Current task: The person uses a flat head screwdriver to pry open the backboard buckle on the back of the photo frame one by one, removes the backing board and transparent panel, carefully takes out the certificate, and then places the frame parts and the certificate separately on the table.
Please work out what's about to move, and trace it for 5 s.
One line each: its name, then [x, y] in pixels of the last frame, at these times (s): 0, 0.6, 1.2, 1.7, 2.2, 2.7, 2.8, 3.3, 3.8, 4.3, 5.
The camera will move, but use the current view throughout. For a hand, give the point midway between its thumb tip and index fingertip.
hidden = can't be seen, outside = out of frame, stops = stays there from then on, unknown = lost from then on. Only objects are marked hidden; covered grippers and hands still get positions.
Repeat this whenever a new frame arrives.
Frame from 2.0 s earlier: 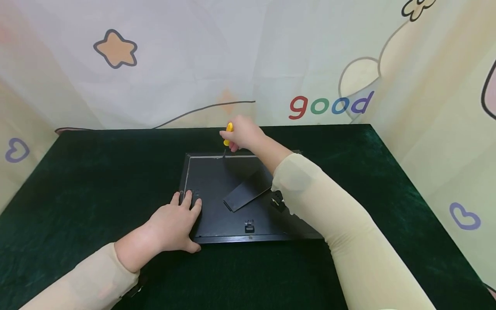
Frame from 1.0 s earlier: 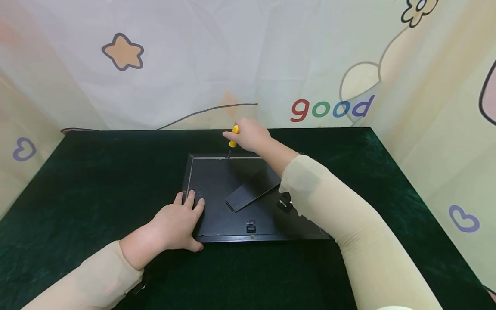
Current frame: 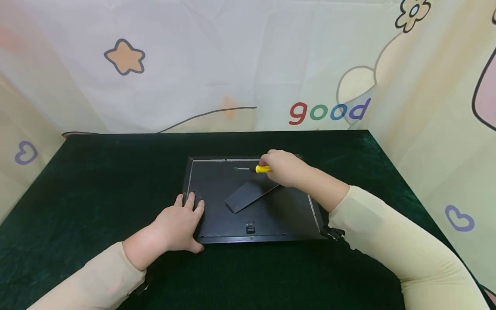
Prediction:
yellow-handled screwdriver: [260, 170] [284, 185] [317, 197] [335, 225] [340, 234] [340, 239] stops
right hand: [267, 171] [291, 187] [318, 199] [332, 223] [337, 230] [336, 232] [336, 233] [334, 223] [308, 164] [295, 161] [298, 157]

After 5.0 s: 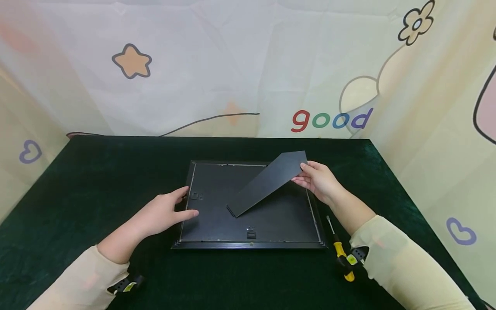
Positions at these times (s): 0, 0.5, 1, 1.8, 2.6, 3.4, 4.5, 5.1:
black backing board with stand: [250, 201] [251, 201] [251, 198] [245, 196] [224, 203] [191, 188] [140, 175] [119, 171]
left hand: [201, 197] [200, 191] [193, 181] [197, 190] [174, 201] [145, 199] [108, 196] [97, 199]
right hand: [299, 163] [300, 162] [301, 161] [299, 165] [307, 181] [309, 190] stops

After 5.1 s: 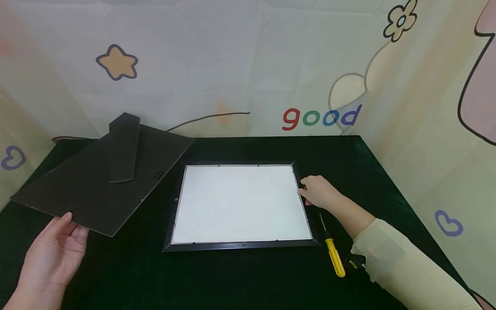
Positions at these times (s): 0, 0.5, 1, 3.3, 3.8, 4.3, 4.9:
black backing board with stand: [106, 175] [94, 177] [84, 179] hidden hidden [72, 180] [73, 182]
left hand: [82, 204] [74, 205] [69, 209] unknown

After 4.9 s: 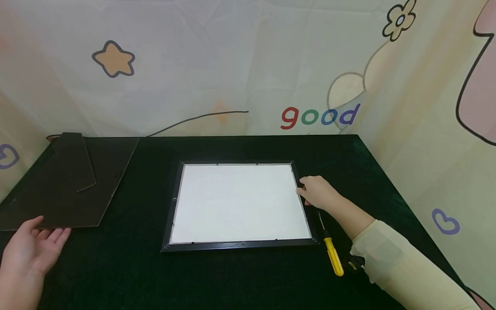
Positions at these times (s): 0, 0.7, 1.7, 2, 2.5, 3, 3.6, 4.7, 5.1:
left hand: [57, 211] [45, 212] [39, 216] [79, 197] [158, 210] [182, 223] [188, 223] [191, 222] [192, 212]
right hand: [299, 187] [299, 186] [299, 184] [298, 183] [288, 190] [283, 214] [284, 217] [281, 208] [283, 198]

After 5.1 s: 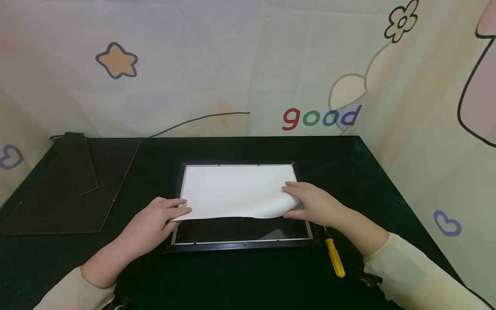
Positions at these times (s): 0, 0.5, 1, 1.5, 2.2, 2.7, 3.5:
red-bordered certificate: [240, 193] [244, 195] [245, 205] [248, 199] [243, 190] [243, 192] [253, 177]
left hand: [194, 212] [196, 216] [198, 239] [196, 240] [186, 209] [173, 197] [165, 188]
right hand: [284, 199] [300, 185] [300, 194] [304, 198] [309, 186] [308, 191] [324, 178]

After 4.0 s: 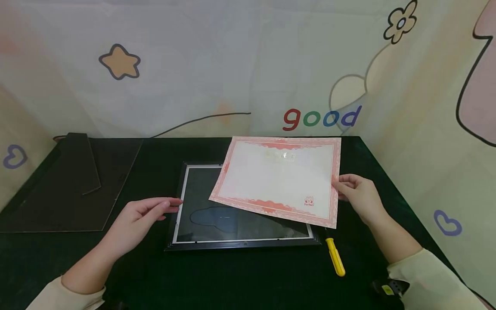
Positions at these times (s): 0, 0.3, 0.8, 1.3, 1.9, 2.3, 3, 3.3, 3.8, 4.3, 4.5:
red-bordered certificate: [280, 179] [282, 185] [294, 179] [313, 169] [334, 164] [340, 165] [352, 169] [357, 170] stops
left hand: [183, 200] [191, 209] [194, 221] stops
right hand: [331, 178] [332, 184] [342, 188] [354, 188] [363, 188] [368, 189] [373, 191] [376, 190] [379, 191] unknown

